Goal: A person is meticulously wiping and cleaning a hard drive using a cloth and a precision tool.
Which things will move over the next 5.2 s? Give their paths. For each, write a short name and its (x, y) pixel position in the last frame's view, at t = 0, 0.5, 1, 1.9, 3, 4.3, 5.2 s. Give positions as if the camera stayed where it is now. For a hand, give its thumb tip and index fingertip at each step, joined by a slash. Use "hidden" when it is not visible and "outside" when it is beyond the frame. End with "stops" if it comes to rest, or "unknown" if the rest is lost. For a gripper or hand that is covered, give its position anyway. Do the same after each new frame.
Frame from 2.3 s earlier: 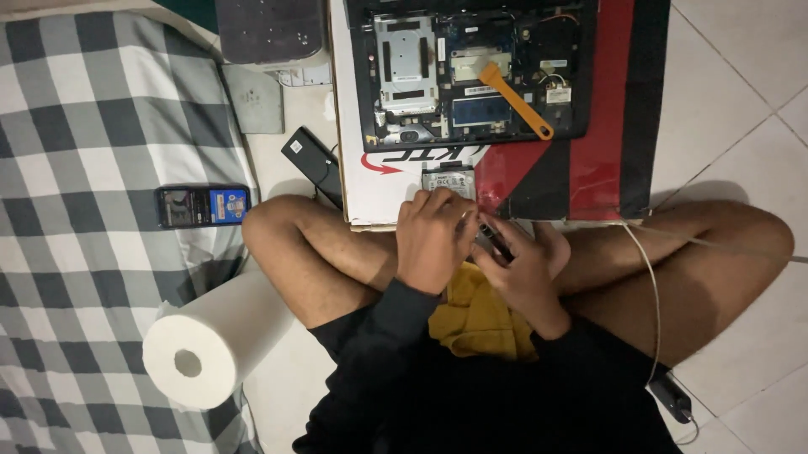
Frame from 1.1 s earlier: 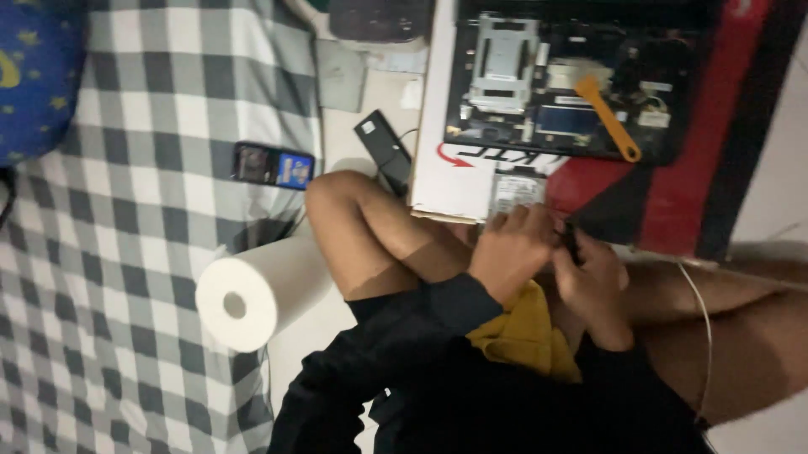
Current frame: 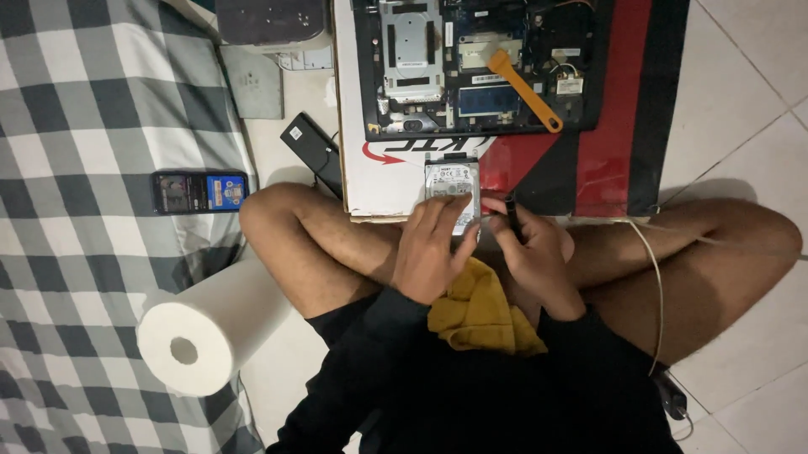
black precision screwdriver: (513, 218) (535, 206) (542, 196) (528, 196) (530, 204) (532, 199) (524, 196)
silver laptop hard drive: (452, 197) (445, 200) (447, 209) (447, 211) (460, 217) stops
left hand: (476, 224)/(469, 194) (480, 239)/(464, 201) (469, 253)/(440, 208) (467, 254)/(439, 213) (508, 192)/(526, 185) (509, 195)/(527, 196) (507, 184)/(524, 182)
right hand: (486, 220)/(476, 204) (528, 202)/(510, 206) (525, 194)/(519, 192) (501, 204)/(503, 193) (509, 199)/(509, 206) (516, 185)/(508, 182) (509, 191)/(490, 186)

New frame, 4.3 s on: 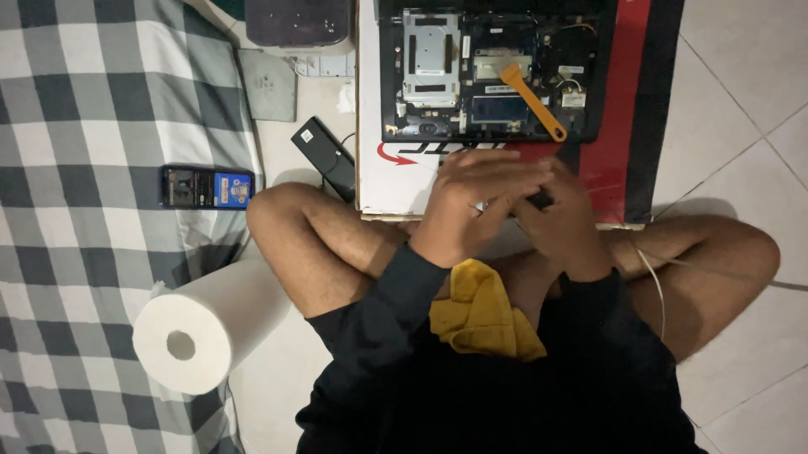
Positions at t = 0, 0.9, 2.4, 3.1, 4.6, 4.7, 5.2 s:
black precision screwdriver: (538, 198) (532, 193) (534, 188) (534, 183) (525, 177) (528, 174) (544, 157)
left hand: (525, 181)/(543, 182) (524, 170)/(540, 168) (512, 165)/(536, 152) (517, 168)/(543, 164) (489, 163)/(521, 153) (502, 201)/(502, 158) (319, 46)/(318, 33)
right hand: (522, 185)/(515, 181) (517, 189)/(499, 184) (507, 188)/(520, 150) (519, 165)/(513, 204) (518, 176)/(499, 172) (517, 172)/(504, 166) (542, 170)/(538, 142)

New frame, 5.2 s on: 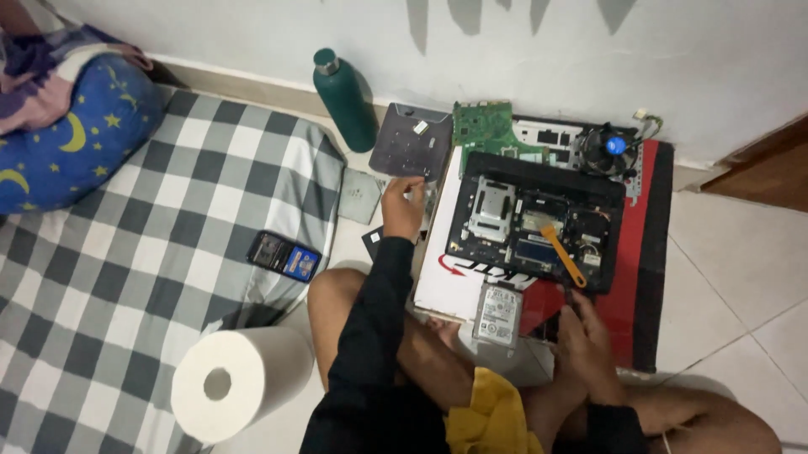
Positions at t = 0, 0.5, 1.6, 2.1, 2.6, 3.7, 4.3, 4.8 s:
black precision screwdriver: (569, 303) (572, 297) (573, 298) (575, 306) (619, 423) (634, 452) (614, 429) (586, 406)
left hand: (420, 189)/(422, 182) (423, 167)/(420, 174) (416, 170)/(421, 171) (422, 251)/(421, 258) (500, 348)/(501, 348) (533, 381)/(535, 379) (521, 422)/(519, 411) (520, 417)/(520, 408)
right hand: (568, 311)/(564, 290) (568, 313)/(560, 291) (569, 314)/(560, 291) (571, 307)/(558, 318) (629, 437)/(609, 415) outside/(623, 437) (595, 434)/(582, 425) (565, 418)/(544, 411)

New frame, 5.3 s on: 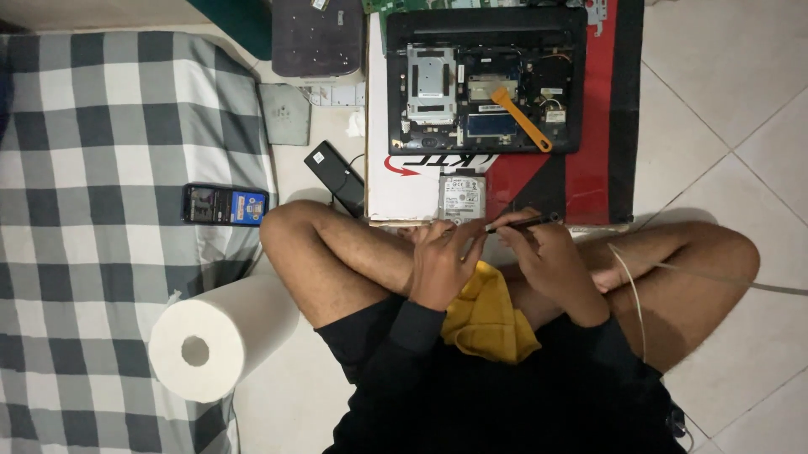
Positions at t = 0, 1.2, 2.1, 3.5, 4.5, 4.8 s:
black precision screwdriver: (521, 223) (529, 234) (547, 249) (511, 217) (513, 221) (511, 225)
left hand: (480, 235)/(480, 226) (483, 244)/(485, 227) (482, 266)/(477, 262) (481, 248)/(477, 231) stops
right hand: (505, 230)/(496, 228) (501, 243)/(493, 244) (509, 257)/(499, 271) (496, 227)/(486, 226) stops

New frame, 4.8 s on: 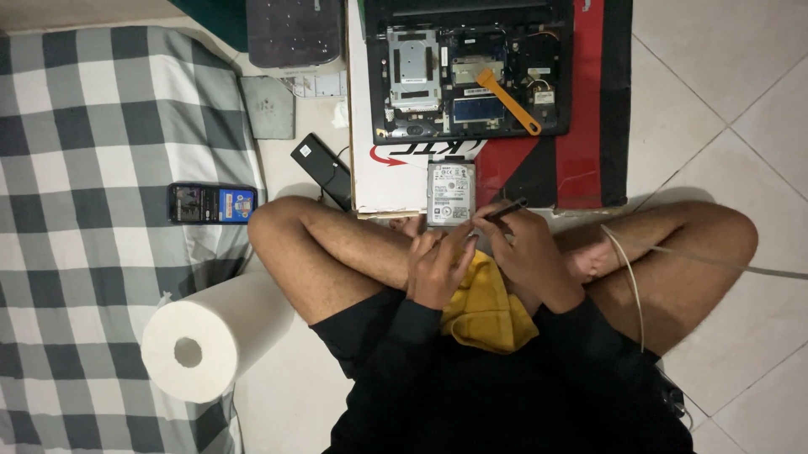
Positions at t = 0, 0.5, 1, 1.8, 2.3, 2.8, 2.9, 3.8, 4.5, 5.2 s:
black precision screwdriver: (500, 212) (499, 214) (519, 204) (531, 207) (531, 206) (531, 207) (530, 206) (519, 265) stops
right hand: (481, 220)/(474, 219) (480, 222)/(475, 221) (494, 213)/(488, 216) (508, 217)/(499, 221) (506, 211)/(499, 216) (507, 212)/(499, 215) (506, 211)/(497, 214) (495, 239)/(494, 243) (494, 243)/(490, 235) (493, 239)/(491, 236)

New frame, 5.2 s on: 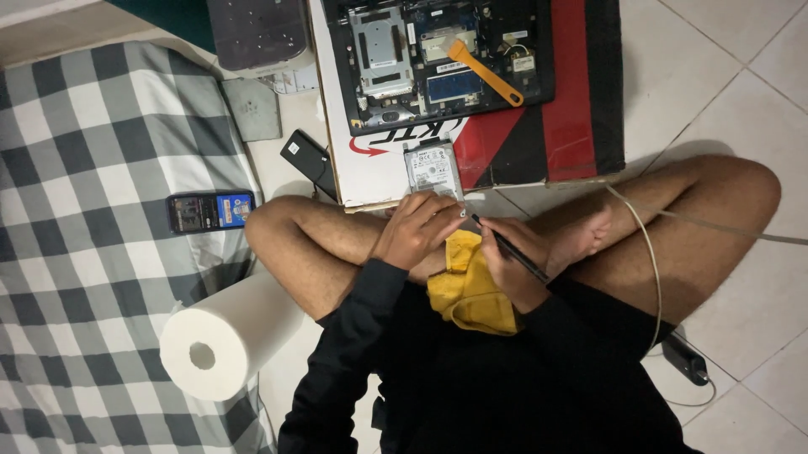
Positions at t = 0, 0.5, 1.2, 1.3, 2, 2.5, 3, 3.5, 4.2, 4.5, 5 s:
black precision screwdriver: (509, 248) (509, 249) (507, 248) (507, 248) (507, 242) (508, 232) (511, 233) (517, 232) (529, 230) (555, 220) (525, 215)
left hand: (461, 218)/(459, 211) (463, 217)/(459, 209) (464, 219)/(461, 208) (464, 219)/(463, 209) (462, 217)/(458, 210) (466, 216)/(459, 210) (464, 217)/(461, 207) (466, 217)/(462, 206) (467, 213)/(463, 208) (411, 226)/(416, 230) (428, 227)/(421, 214)
right hand: (483, 224)/(482, 220) (482, 226)/(481, 220) (481, 225)/(479, 220) (481, 223)/(480, 218) (478, 217)/(477, 214) (481, 213)/(476, 210) (483, 214)/(479, 212) (488, 211)/(483, 209) (497, 202)/(496, 221) (524, 208)/(515, 218) (503, 215)/(501, 217)

